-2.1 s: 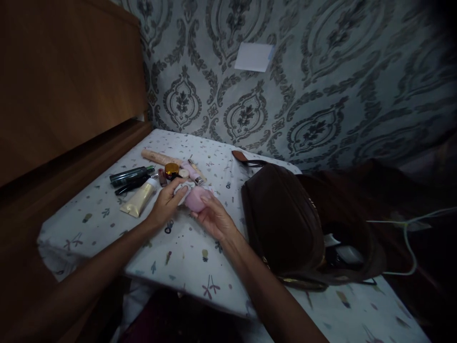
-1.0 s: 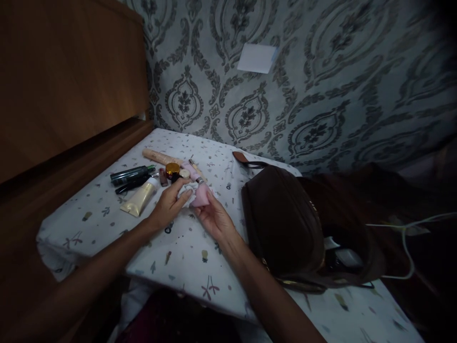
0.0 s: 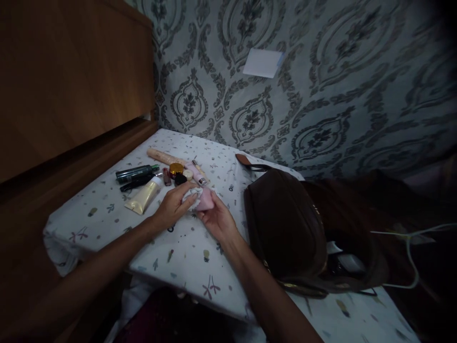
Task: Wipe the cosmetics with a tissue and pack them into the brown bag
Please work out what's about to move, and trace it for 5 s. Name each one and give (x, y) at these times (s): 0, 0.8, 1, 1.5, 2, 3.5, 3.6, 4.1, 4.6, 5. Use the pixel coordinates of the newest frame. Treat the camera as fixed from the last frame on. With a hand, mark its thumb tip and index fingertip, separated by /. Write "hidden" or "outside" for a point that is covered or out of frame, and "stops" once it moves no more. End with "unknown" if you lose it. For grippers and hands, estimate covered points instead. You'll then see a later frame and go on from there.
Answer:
pink cosmetic jar: (205, 200) (203, 197) (201, 199) (201, 205) (201, 208) (195, 202) (191, 209) (185, 217) (197, 201) (197, 198)
white tissue: (193, 197) (189, 196) (187, 195) (188, 199) (188, 203) (187, 199) (185, 201) (180, 205) (184, 201) (187, 195)
left hand: (197, 194)/(201, 191) (194, 189)/(196, 189) (192, 188)/(195, 188) (198, 196)/(203, 191) (204, 217)/(204, 194) (188, 183)/(200, 185) (189, 184)/(200, 192) (191, 182)/(191, 200) (187, 180)/(200, 188) (203, 207)/(198, 183)
right hand: (208, 189)/(205, 189) (204, 193)/(202, 192) (203, 194)/(202, 192) (204, 196)/(203, 190) (201, 198)/(199, 194) (194, 204)/(193, 199) (192, 207)/(190, 204) (190, 211)/(189, 203) (200, 194)/(198, 191) (203, 193)/(199, 192)

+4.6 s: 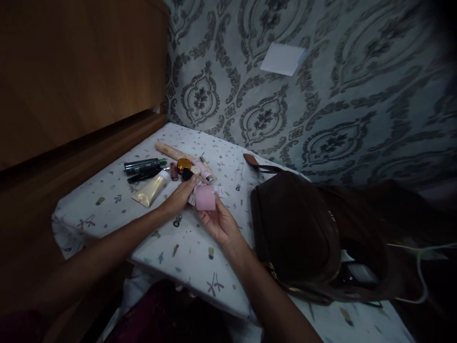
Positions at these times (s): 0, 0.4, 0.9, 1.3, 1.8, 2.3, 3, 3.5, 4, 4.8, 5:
pink cosmetic jar: (206, 198) (207, 195) (209, 194) (212, 190) (211, 196) (213, 191) (214, 190) (292, 227) (455, 227) (320, 212) (320, 212)
white tissue: (193, 197) (196, 191) (197, 193) (196, 191) (198, 194) (197, 189) (193, 201) (226, 205) (304, 249) (303, 258) (302, 258)
left hand: (199, 175)/(210, 185) (212, 205)/(208, 180) (210, 205)/(204, 187) (208, 195)/(196, 191) (204, 190)/(204, 187) (204, 187)/(203, 185) (205, 183)/(201, 196) (235, 207)/(236, 202) (295, 249)/(342, 247) (300, 259)/(336, 245) (301, 259)/(335, 245)
right hand: (210, 191)/(207, 188) (213, 190)/(208, 189) (211, 194)/(212, 183) (213, 193)/(217, 182) (210, 193)/(210, 189) (218, 191)/(210, 189) (203, 199)/(217, 183) (262, 234)/(287, 202) (412, 227)/(434, 200) (308, 216)/(311, 197) (307, 218)/(313, 197)

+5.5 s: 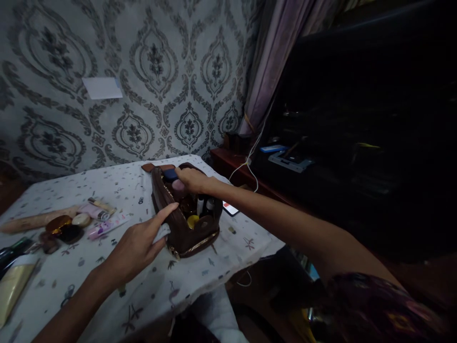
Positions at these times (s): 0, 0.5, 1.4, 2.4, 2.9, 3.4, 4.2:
white tissue: (162, 232) (161, 234) (162, 234) hidden hidden hidden (136, 173)
jar with blue lid: (170, 175) (171, 175) (170, 174) (193, 178) (182, 180) (179, 183) (178, 183)
right hand: (180, 188)/(176, 177) (176, 180)/(177, 171) (165, 174)/(165, 167) (190, 180)/(188, 161) (180, 186)/(179, 171) (180, 190)/(178, 172) (179, 191)/(179, 180)

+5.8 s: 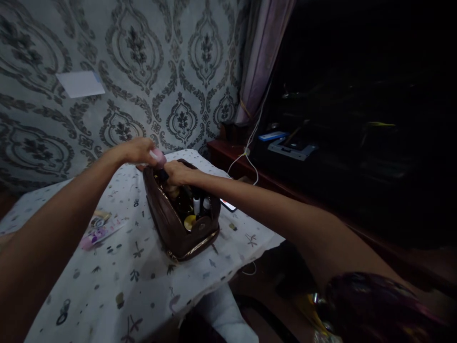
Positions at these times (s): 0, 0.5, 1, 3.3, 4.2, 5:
pink cosmetic jar: (158, 157) (153, 155) (178, 178) hidden (171, 184) hidden
white tissue: hidden hidden hidden (118, 224) (105, 257) (23, 254)
left hand: (156, 164)/(153, 159) (156, 161)/(146, 156) (172, 184)/(171, 176) (129, 221)/(129, 222) (117, 256)/(119, 247) (35, 253)/(41, 243)
right hand: (170, 185)/(167, 179) (166, 180)/(163, 166) (182, 168)/(179, 168) (161, 187)/(163, 169) (160, 176)/(159, 161) (107, 239)/(104, 227)

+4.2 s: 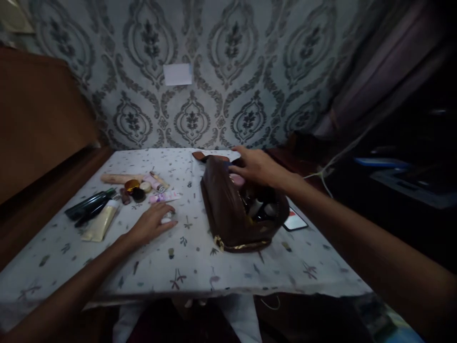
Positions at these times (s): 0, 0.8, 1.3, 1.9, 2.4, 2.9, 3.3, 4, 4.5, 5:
white tissue: (166, 217) (119, 191) hidden hidden (136, 200) (151, 204) (146, 216) (153, 232) (159, 225) (141, 240)
dark red jar with gold lid: (132, 186) (132, 186) (137, 185) (130, 183) (158, 209) (157, 215) (156, 220) (166, 231) (162, 235) (161, 232)
left hand: (176, 221)/(175, 214) (126, 193)/(128, 188) (134, 191)/(136, 183) (132, 189)/(133, 183) (146, 200)/(149, 192) (155, 198)/(160, 200) (148, 203)/(151, 206) (150, 238)/(162, 219) (162, 219)/(169, 218) (145, 233)/(147, 232)
right hand: (230, 167)/(231, 153) (167, 204)/(166, 194) (165, 209)/(159, 197) (161, 206)/(159, 196) (149, 220)/(154, 201) (149, 223)/(152, 208) (145, 234)/(152, 214) (157, 244)/(156, 218) (156, 245)/(165, 203) (154, 248)/(161, 210)

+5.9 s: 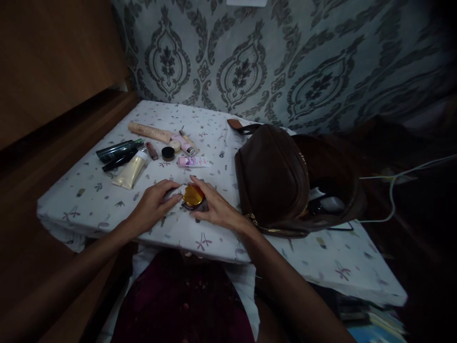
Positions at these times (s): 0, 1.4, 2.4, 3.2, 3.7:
white tissue: (176, 196) (186, 187) (180, 192) (187, 191) (194, 189)
dark red jar with gold lid: (193, 196) (194, 196) (195, 195) (199, 189) (201, 182)
left hand: (182, 195)/(183, 189) (186, 187)/(191, 187) (181, 186)/(191, 184) (181, 194)/(196, 186) (186, 197)/(199, 194)
right hand: (189, 214)/(187, 176) (184, 207)/(189, 189) (189, 209)/(192, 186) (195, 199)/(196, 177) (206, 182)/(200, 181)

